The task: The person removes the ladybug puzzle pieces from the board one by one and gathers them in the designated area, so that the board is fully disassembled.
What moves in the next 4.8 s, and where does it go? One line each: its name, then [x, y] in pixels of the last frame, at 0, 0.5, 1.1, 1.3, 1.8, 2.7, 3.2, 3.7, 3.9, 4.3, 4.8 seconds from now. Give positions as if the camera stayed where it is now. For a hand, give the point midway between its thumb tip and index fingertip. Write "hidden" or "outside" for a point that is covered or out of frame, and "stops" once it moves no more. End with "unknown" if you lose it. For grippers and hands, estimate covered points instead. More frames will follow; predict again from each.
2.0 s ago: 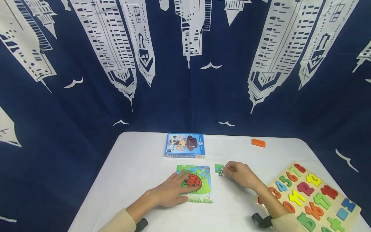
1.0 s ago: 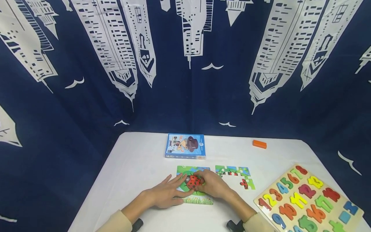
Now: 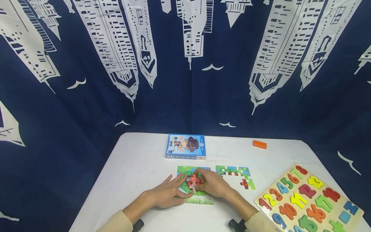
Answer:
red ladybug-body center puzzle piece: [194, 182] [194, 181] [194, 182] [194, 182] [200, 180] [234, 179] [237, 181] stops
right hand: [198, 180] [198, 177] [197, 177] [197, 177] [206, 173] [236, 171] [240, 174] [238, 176] stops

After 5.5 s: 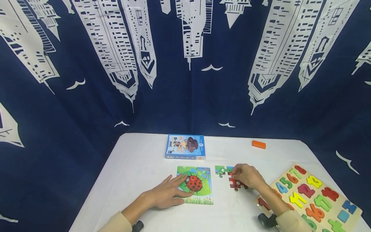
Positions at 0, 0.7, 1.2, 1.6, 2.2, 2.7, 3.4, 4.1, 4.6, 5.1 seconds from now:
green ladybug-head edge puzzle piece: [183, 181] [183, 181] [183, 181] [183, 181] [183, 181] [183, 181] [185, 181] [212, 178] [221, 180] [221, 180]
left hand: [192, 197] [193, 187] [187, 181] unknown
right hand: [236, 176] [214, 177] [193, 181] [190, 181] [190, 181] [190, 180] [192, 177] [218, 172] [227, 178] [227, 178]

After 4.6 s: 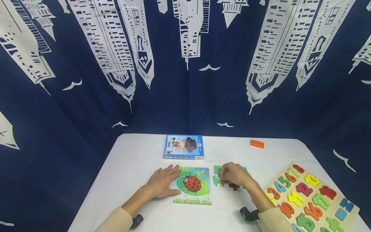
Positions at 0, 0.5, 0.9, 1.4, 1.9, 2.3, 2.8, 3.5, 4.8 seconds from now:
green grassy corner puzzle piece: [205, 198] [205, 198] [205, 198] [205, 198] [205, 198] [205, 198] [205, 198] [205, 197] [216, 193]
right hand: [225, 177] [226, 177] [225, 177] [225, 177] [225, 177] [224, 176] [212, 188] [210, 193] [221, 185]

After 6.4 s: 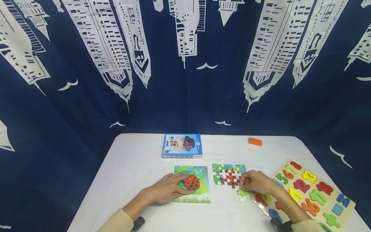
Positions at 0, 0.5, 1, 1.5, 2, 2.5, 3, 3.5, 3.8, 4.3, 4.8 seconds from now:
green grassy edge puzzle piece: [192, 198] [192, 198] [192, 198] [192, 198] [192, 198] [191, 197] [192, 196] [204, 193] [220, 194] [227, 195] [228, 197]
right hand: [245, 187] [245, 188] [243, 185] [220, 184] [195, 190] [194, 192] [194, 191] [207, 188] [222, 189] [230, 191] [231, 192]

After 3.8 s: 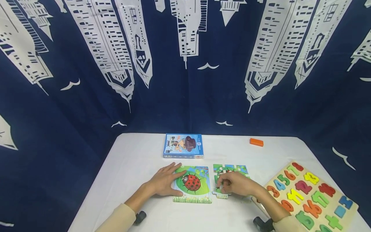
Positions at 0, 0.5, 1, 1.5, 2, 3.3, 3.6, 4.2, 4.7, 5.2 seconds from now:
green grassy edge puzzle piece: [221, 194] [228, 196] stops
right hand: [223, 189] [231, 191] [232, 193] [232, 193] [231, 193] [223, 174] [221, 175] [224, 174] [239, 173] [237, 174]

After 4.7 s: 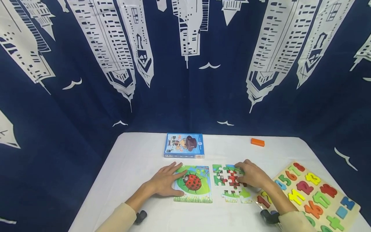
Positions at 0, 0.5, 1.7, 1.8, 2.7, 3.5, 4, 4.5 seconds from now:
pale grassy corner puzzle piece: [180, 198] [180, 198] [180, 198] [180, 198] [181, 196] [190, 189] [217, 191] [217, 195]
right hand: [240, 173] [238, 174] [254, 175] [253, 173] [188, 187] [195, 181] [220, 182] [219, 187]

